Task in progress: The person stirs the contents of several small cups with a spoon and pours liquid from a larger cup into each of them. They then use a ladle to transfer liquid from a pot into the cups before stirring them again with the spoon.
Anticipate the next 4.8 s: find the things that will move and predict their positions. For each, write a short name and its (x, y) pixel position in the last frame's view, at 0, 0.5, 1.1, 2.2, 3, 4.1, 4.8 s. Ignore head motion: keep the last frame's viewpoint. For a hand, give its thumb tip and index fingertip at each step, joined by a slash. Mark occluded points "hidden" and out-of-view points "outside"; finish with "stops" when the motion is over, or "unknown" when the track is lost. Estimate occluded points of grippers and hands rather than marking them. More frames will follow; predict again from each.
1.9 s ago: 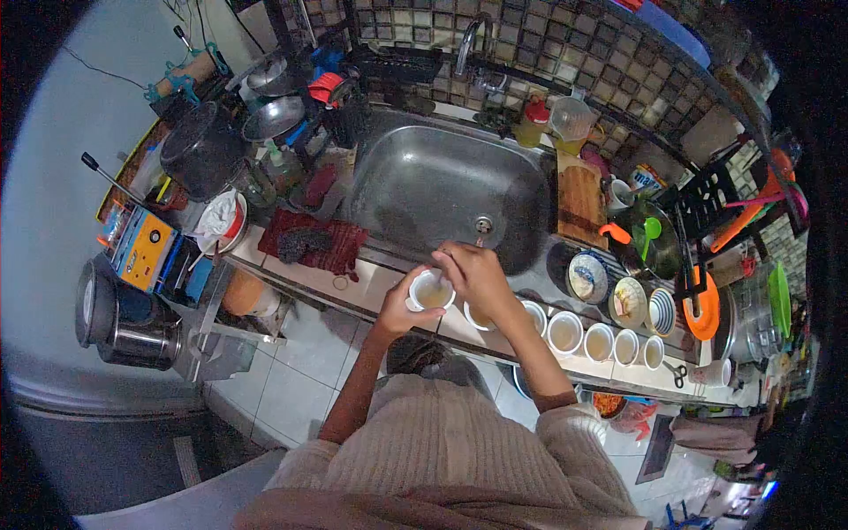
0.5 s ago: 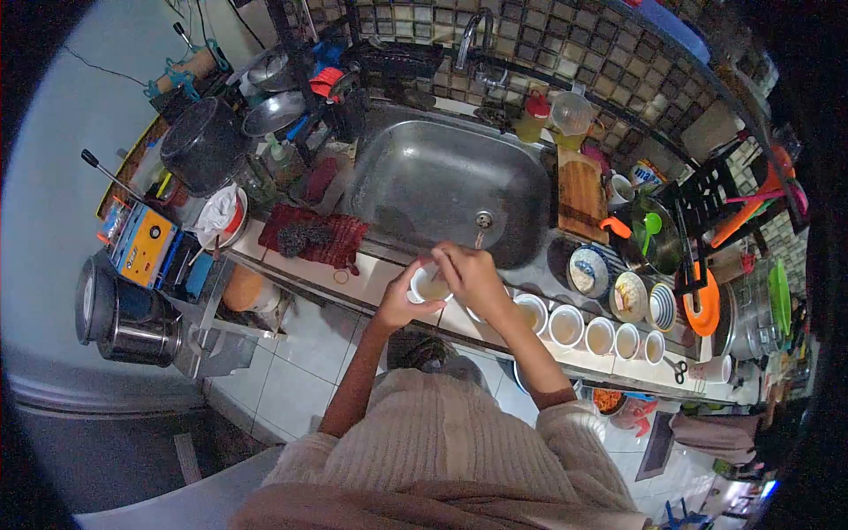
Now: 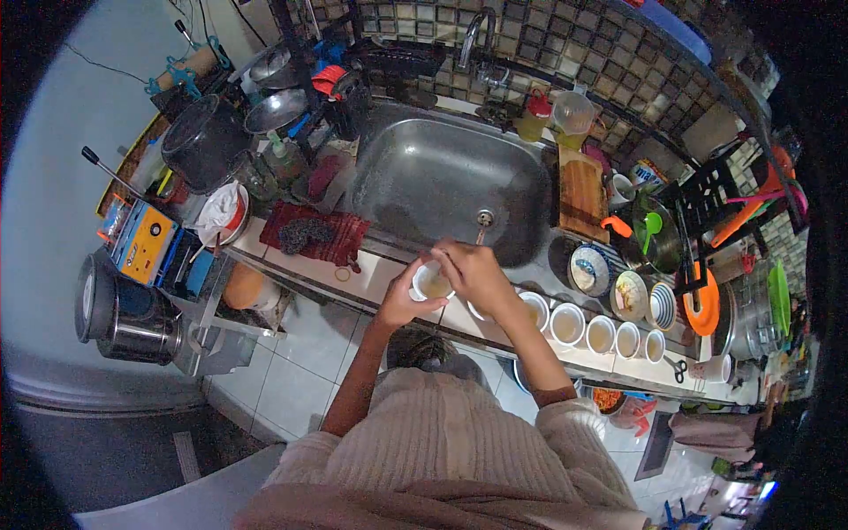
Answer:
metal spoon: (439, 273) (455, 274) (497, 279) (527, 294) (459, 287) (527, 300) (509, 281)
right hand: (440, 254)/(441, 249) (462, 267)/(459, 264) (558, 277)/(546, 277) (584, 276)/(571, 281) (466, 280)/(463, 278) (564, 292)/(557, 293) (575, 276)/(561, 277)

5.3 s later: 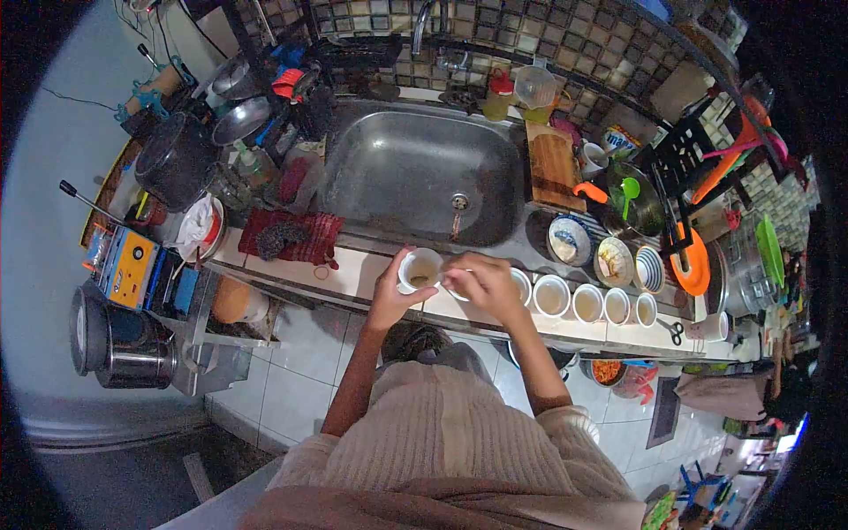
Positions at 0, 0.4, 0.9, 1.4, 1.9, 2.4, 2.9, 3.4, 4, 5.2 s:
metal spoon: (439, 276) (428, 259) (429, 259) (432, 255) (422, 266) (423, 272) (426, 272) (464, 268) (554, 284) (547, 289)
right hand: (454, 268)/(453, 264) (426, 240)/(430, 240) (431, 226)/(436, 228) (435, 229)/(442, 229) (408, 252)/(414, 249) (416, 262)/(416, 261) (426, 266)/(428, 267) (508, 290)/(501, 286) (603, 278)/(590, 279) (587, 279)/(574, 281)

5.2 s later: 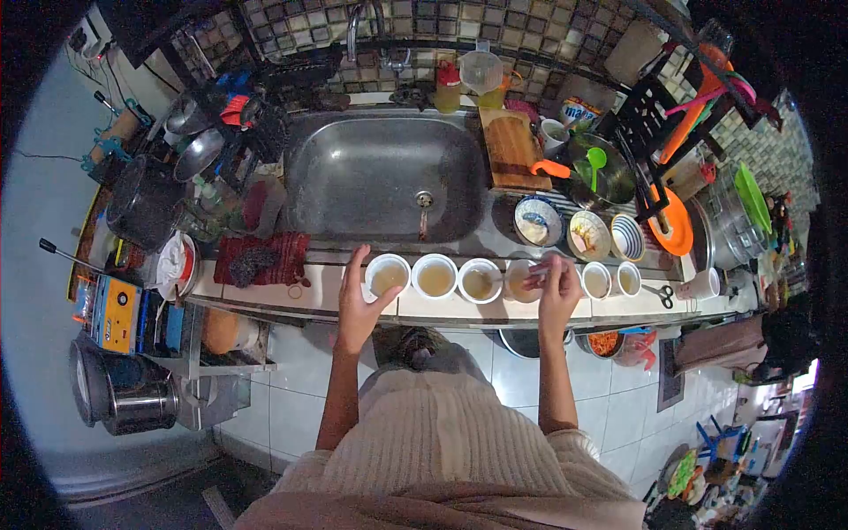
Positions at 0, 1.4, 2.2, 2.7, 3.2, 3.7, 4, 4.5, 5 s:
metal spoon: (517, 276) (505, 249) (518, 270) (549, 272) (570, 280) (558, 274) (577, 282) (606, 274) (581, 283)
left hand: (396, 288)/(364, 248) (315, 298)/(305, 284) (320, 292)/(309, 278) (330, 288)/(318, 272) (337, 279)/(326, 262) (324, 279)/(313, 261) (346, 258)/(339, 239) (535, 331)/(539, 334) (561, 297)/(563, 315)
right hand: (556, 259)/(544, 263) (564, 243)/(547, 246) (577, 247)/(563, 250) (611, 262)/(599, 264) (617, 280)/(601, 277) (587, 266)/(574, 269) (623, 285)/(606, 283) (636, 262)/(623, 267) (587, 284)/(582, 281)

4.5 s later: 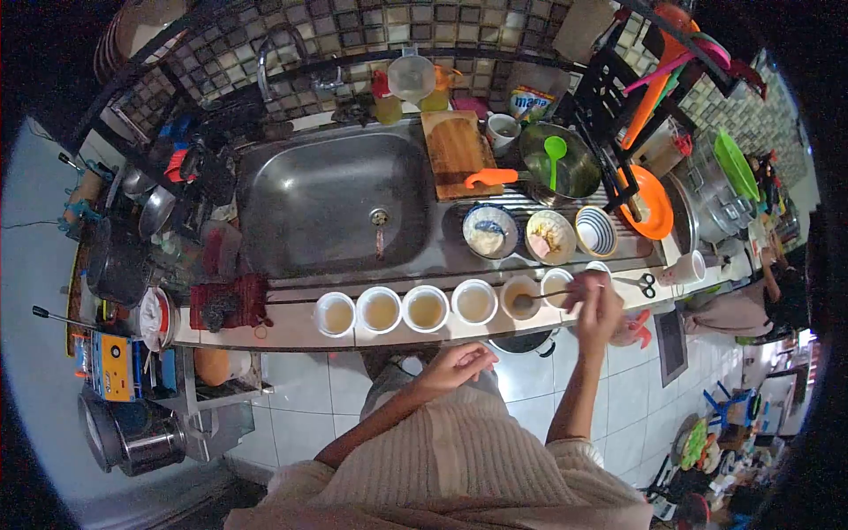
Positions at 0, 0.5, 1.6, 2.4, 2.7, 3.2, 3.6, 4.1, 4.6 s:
metal spoon: (556, 293) (534, 300) (535, 289) (538, 308) (538, 306) (546, 299) (586, 299) (609, 287) (582, 284)
left hand: (487, 355)/(493, 356) (515, 316)/(522, 331) (519, 316)/(527, 329) (513, 316)/(524, 326) (516, 316)/(525, 328) (518, 315)/(528, 329) (534, 325)/(539, 333) (567, 321)/(568, 320) (561, 310)/(560, 313)
right hand: (591, 277)/(578, 281) (541, 301)/(536, 297) (546, 284)/(539, 278) (544, 324)/(536, 315) (543, 321)/(535, 311) (554, 302)/(547, 296) (602, 308)/(600, 302) (620, 291)/(619, 289) (588, 289)/(584, 281)

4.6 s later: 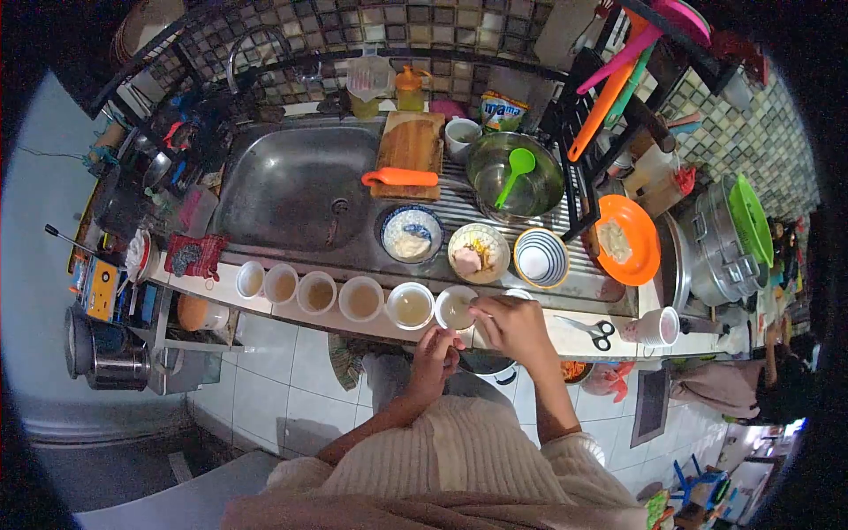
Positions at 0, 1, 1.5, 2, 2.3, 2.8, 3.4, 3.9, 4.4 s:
metal spoon: (470, 307) (460, 311) (460, 319) (469, 301) (496, 307) (506, 308) (503, 317) (510, 317) (569, 317)
right hand: (475, 314)/(474, 305) (462, 317)/(456, 305) (474, 327)/(464, 315) (477, 308)/(478, 302) (513, 313)/(512, 306) (539, 307)/(530, 310) (546, 308)/(541, 301) (556, 310)/(555, 300) (612, 321)/(613, 312)

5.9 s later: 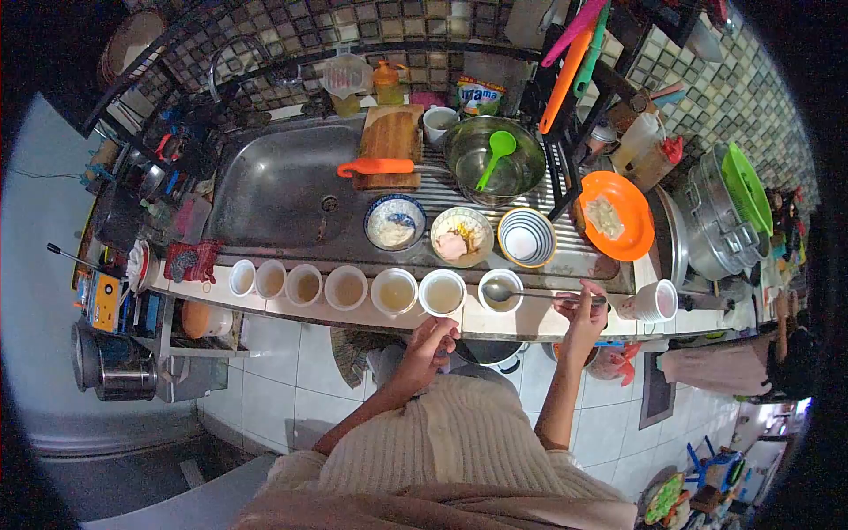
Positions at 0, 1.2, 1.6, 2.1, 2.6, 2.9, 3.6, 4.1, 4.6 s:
metal spoon: (543, 294) (543, 293) (544, 302) (546, 297) (527, 287) (454, 267) (496, 256) (542, 295) (547, 292)
left hand: (451, 324)/(453, 327) (449, 329)/(452, 331) (450, 330)/(454, 333) (449, 332)/(452, 335) (441, 332)/(443, 335) (429, 333)/(431, 334) (419, 335)/(421, 337) (435, 336)/(438, 338) (436, 337)/(439, 339)
right hand: (587, 288)/(584, 284) (591, 289)/(590, 282) (579, 294)/(578, 285) (586, 291)/(583, 285) (576, 277)/(571, 272) (503, 248)/(498, 242) (558, 245)/(556, 237) (578, 284)/(577, 277) (590, 283)/(585, 280)

